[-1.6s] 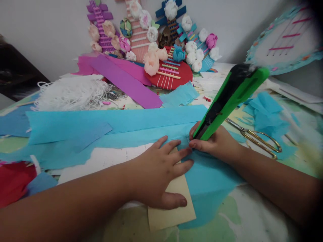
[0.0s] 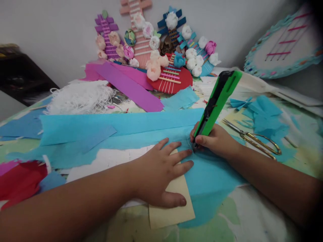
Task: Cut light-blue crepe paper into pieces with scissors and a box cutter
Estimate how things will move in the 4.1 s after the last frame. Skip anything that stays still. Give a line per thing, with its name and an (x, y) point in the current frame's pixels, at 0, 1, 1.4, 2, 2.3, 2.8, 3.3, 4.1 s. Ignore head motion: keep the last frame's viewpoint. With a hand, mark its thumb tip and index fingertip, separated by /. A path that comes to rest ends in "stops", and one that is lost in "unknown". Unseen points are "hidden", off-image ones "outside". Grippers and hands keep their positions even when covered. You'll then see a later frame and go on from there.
green and black box cutter: (216, 106) (216, 108) (213, 111) (214, 111) (217, 110) (214, 108) (212, 108) (209, 107)
right hand: (190, 139)/(193, 141) (188, 144)/(194, 144) (187, 147)/(195, 145) (189, 146)/(195, 146) (189, 148)/(196, 147) (189, 143)/(196, 144) (188, 141)/(194, 145) (188, 140)/(195, 143)

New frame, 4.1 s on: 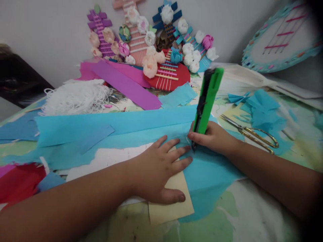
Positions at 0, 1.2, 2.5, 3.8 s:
green and black box cutter: (206, 103) (212, 106) (214, 106) (268, 82)
right hand: (186, 137)/(194, 140) (188, 144)/(197, 145) (190, 147)/(197, 147) (221, 98)/(217, 105)

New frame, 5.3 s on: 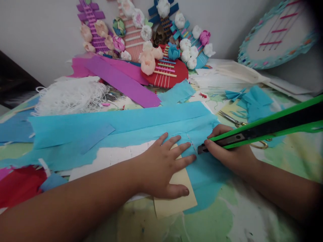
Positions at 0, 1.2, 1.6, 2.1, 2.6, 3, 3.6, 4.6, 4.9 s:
green and black box cutter: (262, 128) (257, 132) (256, 129) (258, 128) (258, 133) (262, 126) (258, 127) (257, 129) (259, 122)
right hand: (205, 142)/(213, 144) (204, 144)/(215, 148) (201, 145)/(213, 148) (204, 143)/(214, 147) (199, 149)/(210, 152) (203, 146)/(213, 149) (202, 148)/(212, 152) (201, 151)/(213, 156) (204, 147)/(215, 152)

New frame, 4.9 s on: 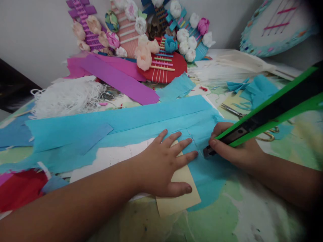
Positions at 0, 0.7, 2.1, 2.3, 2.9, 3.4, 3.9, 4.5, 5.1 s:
green and black box cutter: (266, 112) (267, 114) (260, 114) (263, 113) (255, 108) (262, 108) (250, 108) (254, 114) (238, 122)
left hand: (192, 193)/(197, 153) (190, 195)/(200, 163) (190, 193)/(201, 162) (190, 195)/(201, 161) (189, 194)/(201, 162) (189, 195)/(200, 162) (189, 194)/(200, 161) stops
right hand: (206, 142)/(217, 147) (206, 144)/(219, 148) (204, 148)/(218, 153) (205, 148)/(219, 152) (205, 149)/(219, 154) (206, 149)/(220, 153) (206, 152)/(222, 156) (207, 155)/(222, 159) (206, 154)/(220, 155)

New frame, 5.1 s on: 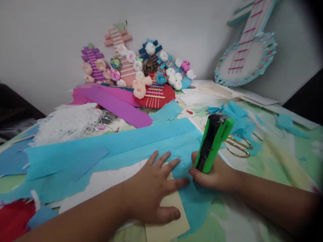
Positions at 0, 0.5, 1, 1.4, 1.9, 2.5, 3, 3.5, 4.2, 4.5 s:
green and black box cutter: (212, 143) (210, 155) (215, 142) (215, 146) (217, 147) (222, 140) (230, 142) (229, 152) (222, 141) (226, 147)
right hand: (191, 172)/(202, 172) (192, 179)/(202, 181) (191, 171)/(203, 172) (193, 179)/(205, 180) (193, 183)/(204, 183) (193, 178)/(206, 176) (193, 181)/(208, 179) (192, 185)/(207, 187) (192, 179)/(206, 180) (191, 185)/(206, 185)

